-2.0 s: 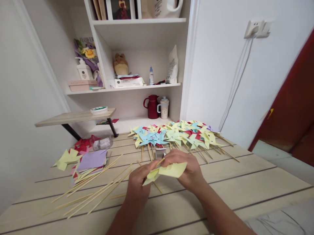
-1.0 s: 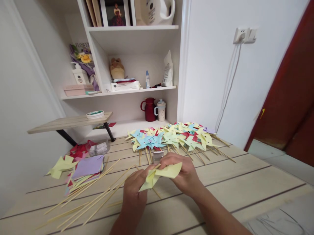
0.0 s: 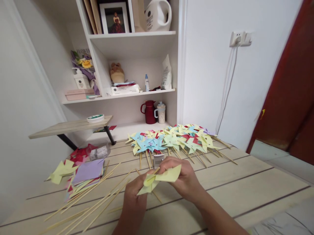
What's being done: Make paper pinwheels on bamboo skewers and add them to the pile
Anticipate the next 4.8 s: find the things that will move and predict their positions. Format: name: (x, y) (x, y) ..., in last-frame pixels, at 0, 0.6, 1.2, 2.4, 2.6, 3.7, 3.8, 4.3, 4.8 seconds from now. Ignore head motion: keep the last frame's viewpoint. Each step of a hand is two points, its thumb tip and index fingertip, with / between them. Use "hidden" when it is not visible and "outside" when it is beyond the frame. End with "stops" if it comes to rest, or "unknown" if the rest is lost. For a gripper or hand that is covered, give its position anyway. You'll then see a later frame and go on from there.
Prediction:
yellow paper pinwheel: (159, 178) (158, 177) (158, 177) (163, 167) (164, 166) (159, 192) (160, 191) (164, 190) (163, 194)
bamboo skewer: (155, 172) (155, 171) (155, 171) (134, 179) (134, 180) (150, 183) (151, 182) (152, 185) (152, 186)
left hand: (147, 187)/(156, 172) (146, 188)/(156, 172) (145, 188)/(155, 173) (136, 172)/(137, 165) (137, 173)/(138, 166) (149, 187)/(155, 176) (149, 190)/(155, 175) (151, 194)/(155, 180) (155, 192)/(154, 181)
right hand: (159, 174)/(159, 176) (159, 175)/(159, 177) (159, 175)/(159, 177) (161, 168)/(161, 165) (162, 166)/(162, 165) (155, 187)/(154, 191) (156, 187)/(154, 191) (160, 184)/(159, 188) (157, 188)/(156, 193)

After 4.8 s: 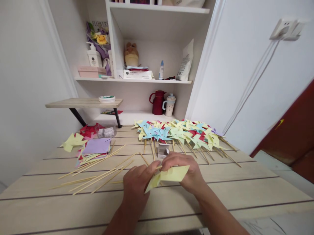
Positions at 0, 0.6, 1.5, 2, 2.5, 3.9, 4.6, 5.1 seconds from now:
yellow paper pinwheel: (168, 176) (166, 175) (169, 175) (167, 172) (167, 179) (137, 150) (132, 148) (135, 148)
bamboo skewer: (158, 168) (157, 167) (158, 168) (158, 166) (157, 168) hidden (138, 170) (140, 170)
left hand: (159, 173)/(160, 164) (157, 173)/(158, 164) (152, 172)/(155, 165) (151, 171)/(155, 165) (151, 170)/(155, 164) (142, 158)/(143, 154) (140, 152)/(140, 152) (141, 152)/(141, 152)
right hand: (164, 170)/(163, 174) (163, 169)/(162, 173) (164, 171)/(163, 173) (164, 170)/(162, 171) (163, 172)/(164, 173) (163, 154)/(164, 141) (141, 178)/(140, 177) (143, 174)/(145, 180)

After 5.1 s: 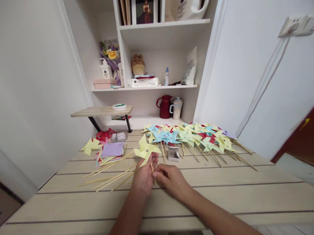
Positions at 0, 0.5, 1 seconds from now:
yellow paper pinwheel: (147, 151) (150, 147) (151, 145)
left hand: (153, 154)/(153, 155) (157, 156)/(158, 157) (158, 159)/(161, 162)
right hand: (155, 175)/(158, 181) (158, 175)/(161, 180) (160, 165)/(162, 179)

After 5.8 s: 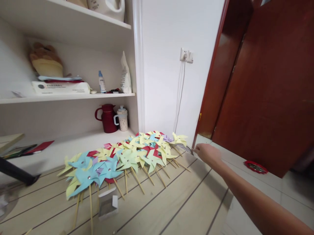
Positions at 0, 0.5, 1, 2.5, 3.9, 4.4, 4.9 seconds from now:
yellow paper pinwheel: (179, 140) (167, 146) (170, 150) stops
bamboo skewer: (189, 148) (180, 154) hidden hidden hidden hidden hidden
purple paper square: hidden hidden outside outside (108, 196) (99, 216) (84, 217)
right hand: (195, 150)/(197, 155) (185, 154)/(188, 155) (157, 163)/(159, 171) outside (103, 201)/(117, 167) (98, 212)/(98, 193) (86, 232)/(98, 188)

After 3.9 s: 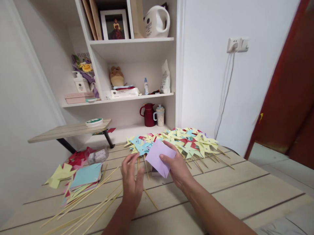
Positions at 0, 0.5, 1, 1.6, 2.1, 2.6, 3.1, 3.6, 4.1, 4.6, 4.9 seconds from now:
purple paper square: (160, 157) (156, 166) (149, 163) (149, 163) (148, 163) (146, 162) (150, 164) (149, 167) (153, 156) (151, 172) (150, 172)
left hand: (141, 168)/(139, 155) (139, 163)/(147, 167) (142, 164)/(141, 174) (142, 164)/(143, 176) (139, 164)/(140, 171) (137, 163)/(137, 170) (140, 164)/(140, 176) (138, 164)/(140, 171) (146, 168)/(152, 174) (142, 166)/(152, 165) (146, 169)/(151, 170)
right hand: (160, 155)/(164, 143) (156, 162)/(154, 154) (153, 167)/(154, 152) (154, 163)/(155, 153) (156, 157)/(157, 160) (159, 152)/(157, 160) (155, 158)/(154, 161) (150, 175)/(150, 157) (160, 156)/(158, 153) (157, 165)/(158, 167) (156, 165)/(158, 168)

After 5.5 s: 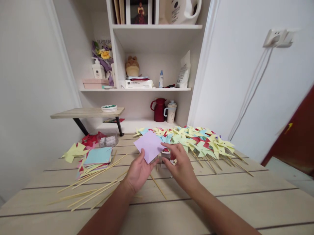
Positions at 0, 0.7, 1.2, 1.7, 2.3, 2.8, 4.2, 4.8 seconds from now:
purple paper square: (149, 146) (155, 145) (156, 145) (157, 148) (155, 149) (168, 159) (162, 155) (151, 149)
left hand: (145, 147)/(151, 143) (152, 150)/(159, 144) (158, 156)/(162, 151) (161, 156)/(165, 154) (157, 154)/(160, 159) (163, 161)/(165, 169) (159, 156)/(160, 157) (148, 150)/(150, 151)
right hand: (165, 157)/(161, 144) (163, 157)/(160, 158) (163, 155)/(162, 157) (162, 157)/(162, 160) (165, 154)/(166, 152) (167, 158)/(166, 144) (164, 153)/(164, 154) (161, 164)/(157, 160)

